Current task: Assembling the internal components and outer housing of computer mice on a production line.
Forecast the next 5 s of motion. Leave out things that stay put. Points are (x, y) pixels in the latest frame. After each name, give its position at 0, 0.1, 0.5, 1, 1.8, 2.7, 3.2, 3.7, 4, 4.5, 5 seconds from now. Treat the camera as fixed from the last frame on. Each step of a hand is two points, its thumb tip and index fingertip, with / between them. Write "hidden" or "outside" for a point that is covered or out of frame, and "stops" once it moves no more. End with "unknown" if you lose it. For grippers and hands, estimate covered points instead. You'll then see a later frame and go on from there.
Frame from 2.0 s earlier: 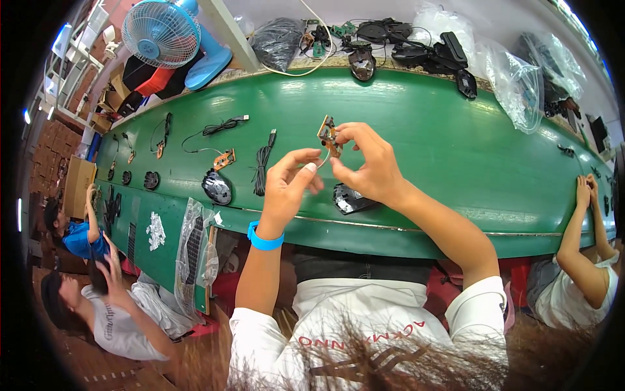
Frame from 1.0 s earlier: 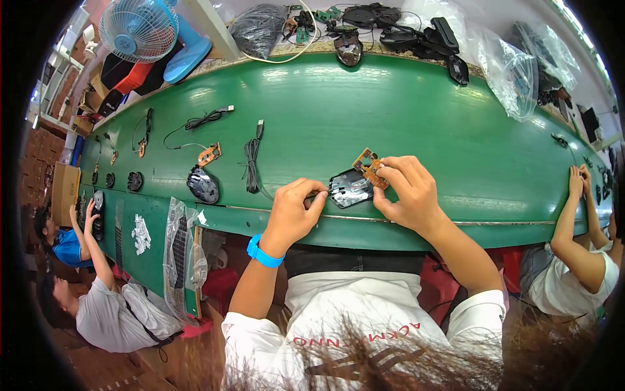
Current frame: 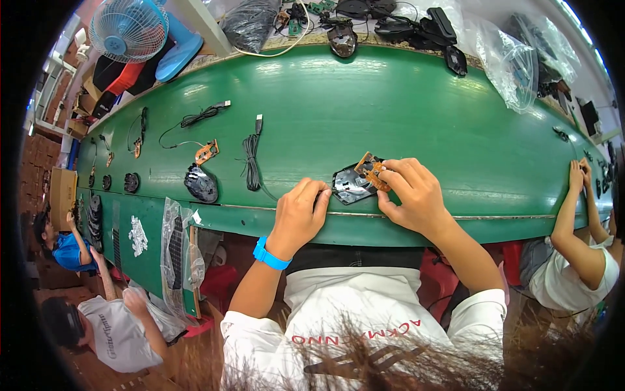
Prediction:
orange circuit board with USB cable: (372, 170) (372, 169) (373, 172) (375, 174) (381, 167) (377, 172) (373, 179) (372, 181) (375, 183) (384, 180) (387, 181)
black mouse bottom shell: (354, 184) (354, 184) (354, 184) (354, 184) (354, 184) (372, 179) (374, 176) (374, 176) (377, 177) (387, 177) (391, 177)
left hand: (328, 192)/(325, 191) (329, 191)/(325, 190) (332, 188)/(328, 188) (335, 187)/(330, 189) (339, 189)/(333, 185) (371, 214)/(371, 190) (366, 219)/(372, 197) (358, 224)/(367, 205) (355, 225)/(368, 204) (363, 214)/(383, 193) (361, 214)/(381, 195)
right hand: (386, 189)/(385, 176) (385, 189)/(385, 176) (386, 190)/(386, 176) (387, 192)/(385, 175) (395, 186)/(390, 169) (402, 182)/(391, 173) (402, 189)/(383, 184) (403, 195)/(382, 187) (405, 204)/(382, 189) (409, 204)/(389, 188) (416, 199)/(403, 187)

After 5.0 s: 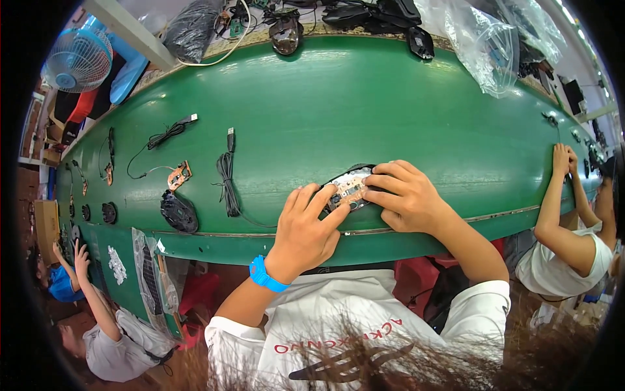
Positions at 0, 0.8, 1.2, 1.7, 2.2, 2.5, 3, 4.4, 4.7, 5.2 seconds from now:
orange circuit board with USB cable: (350, 191) (353, 190) (356, 181) (366, 183) stops
black mouse bottom shell: (352, 188) (354, 188) (360, 180) (374, 182) stops
black mouse bottom shell: (180, 212) (180, 212) (180, 212) (180, 212) (180, 212) (180, 212) (180, 212) (203, 194) (207, 207) (210, 209)
small clear plastic lens: hidden hidden hidden hidden hidden hidden hidden (442, 97) (424, 104) (225, 202)
left hand: (327, 225)/(347, 204) (339, 222)/(354, 203) (337, 203)/(346, 189) (320, 202)/(336, 182) (233, 231)/(234, 224) (227, 233)/(230, 230) (227, 236)/(229, 232) (214, 215)/(206, 203) (216, 225)/(202, 205) (223, 228)/(201, 195)
right hand: (386, 203)/(369, 193) (384, 211)/(369, 203) (392, 189)/(386, 182) (404, 162)/(398, 154) (405, 157)/(399, 150) (451, 92)/(450, 80) (477, 83)/(478, 76) (445, 101)/(447, 93) (426, 105)/(426, 99) (232, 205)/(231, 198)

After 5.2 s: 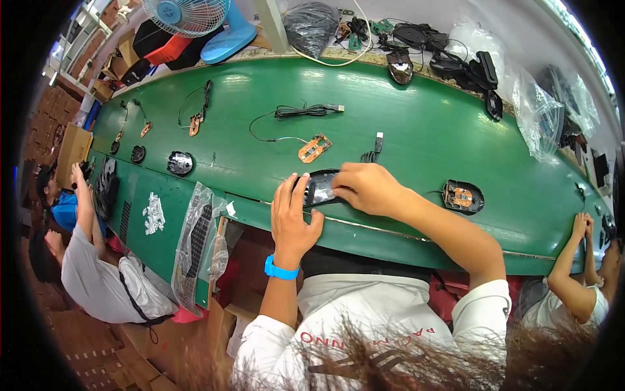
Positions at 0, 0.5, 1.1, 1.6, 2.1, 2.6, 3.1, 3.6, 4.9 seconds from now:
orange circuit board with USB cable: (314, 148) (314, 148) (314, 148) (320, 146) (323, 134) (352, 173) (344, 185) (339, 191) (365, 193)
black mouse bottom shell: (322, 188) (320, 189) (332, 193) (332, 193) (332, 193) (332, 193) (332, 193) (332, 193) (354, 199)
left hand: (313, 210)/(306, 175) (315, 211)/(319, 186) (297, 195)/(305, 174) (301, 146)/(304, 141) (305, 147)/(307, 141) (301, 202)/(302, 193) (304, 203)/(304, 197) (310, 202)/(309, 198) (332, 220)/(341, 206)
right hand: (336, 192)/(336, 186) (334, 188)/(335, 181) (402, 190)/(404, 190) (403, 186)/(405, 184) (317, 157)/(325, 137) (356, 186)/(361, 173) (351, 200)/(352, 186) (347, 207)/(349, 193) (371, 203)/(372, 192)

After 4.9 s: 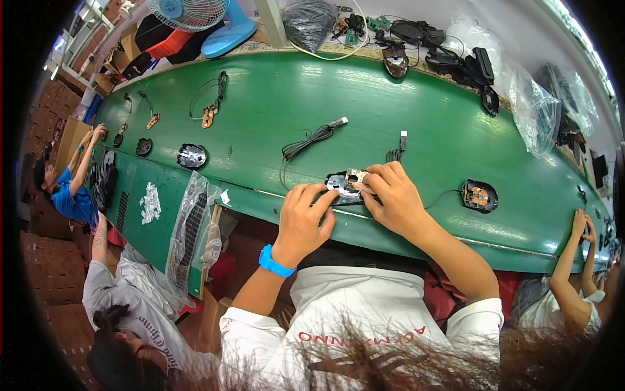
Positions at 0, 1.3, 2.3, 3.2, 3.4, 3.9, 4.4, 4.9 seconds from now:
orange circuit board with USB cable: (358, 181) (353, 190) (360, 194) (371, 197) (372, 195) (375, 197) (381, 197) (387, 197)
black mouse bottom shell: (348, 188) (356, 190) (364, 194) (374, 196) (377, 195) (379, 197) (385, 197) (389, 197)
left hand: (327, 209)/(335, 195) (338, 221)/(347, 201) (329, 225)/(346, 208) (341, 220)/(357, 208) (344, 220)/(360, 207) (352, 220)/(364, 208) (357, 218)/(369, 207) (363, 216)/(374, 206)
right hand: (365, 193)/(366, 182) (368, 199)/(353, 194) (376, 216)/(362, 201) (397, 220)/(382, 203) (391, 224)/(375, 208) (394, 223)/(382, 210) (404, 219)/(389, 203) (411, 219)/(397, 205)

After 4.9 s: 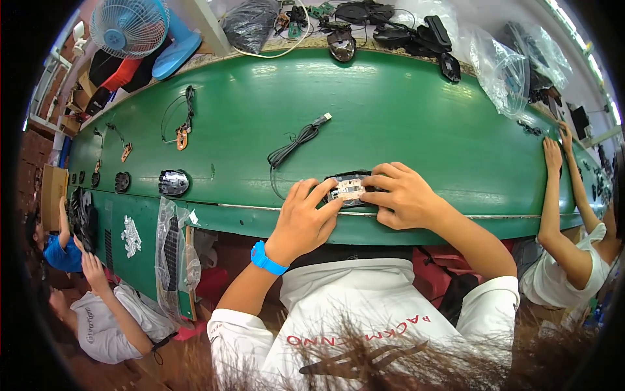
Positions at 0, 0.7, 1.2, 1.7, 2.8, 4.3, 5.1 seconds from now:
orange circuit board with USB cable: (349, 190) (361, 166) (380, 167) stops
black mouse bottom shell: (352, 189) (367, 167) (384, 166) stops
left hand: (330, 212)/(339, 200) (341, 183)/(352, 172) (286, 212)/(285, 197) (288, 206)/(283, 195) (292, 203)/(287, 196) (270, 211)/(268, 203) (269, 210)/(267, 203)
right hand: (382, 206)/(363, 195) (419, 153)/(411, 138) (426, 135)/(424, 117) (495, 104)/(502, 93) (499, 103)/(502, 104) (504, 106)/(502, 109) (483, 119)/(486, 107)

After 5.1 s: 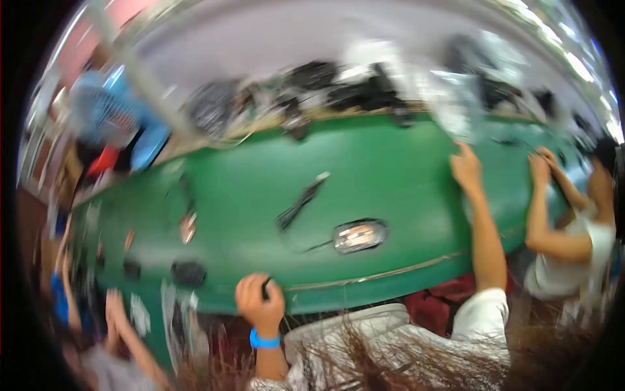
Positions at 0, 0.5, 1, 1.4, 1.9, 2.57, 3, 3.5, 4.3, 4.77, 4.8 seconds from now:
black mouse bottom shell: (188, 274) (188, 274) (188, 274) (217, 266) (221, 271) (227, 273) (230, 275) (233, 272) (235, 277) (233, 272) (233, 269)
left hand: (270, 281)/(268, 275) (256, 276)/(246, 267) (236, 250)/(199, 235) (234, 255)/(202, 242) (234, 256)/(208, 244) (228, 258)/(210, 248) (229, 260)/(211, 250) (229, 261)/(211, 251) (232, 260)/(219, 252) (228, 263)/(222, 260) (229, 262)/(222, 260)
right hand: (459, 153)/(460, 139) (458, 161)/(452, 150) (449, 165)/(444, 155) (446, 168)/(441, 160) (449, 164)/(444, 151) (448, 169)/(441, 160) (447, 170)/(439, 162) (433, 194)/(423, 185) (445, 172)/(432, 152) (455, 168)/(451, 159) (456, 168)/(451, 160)

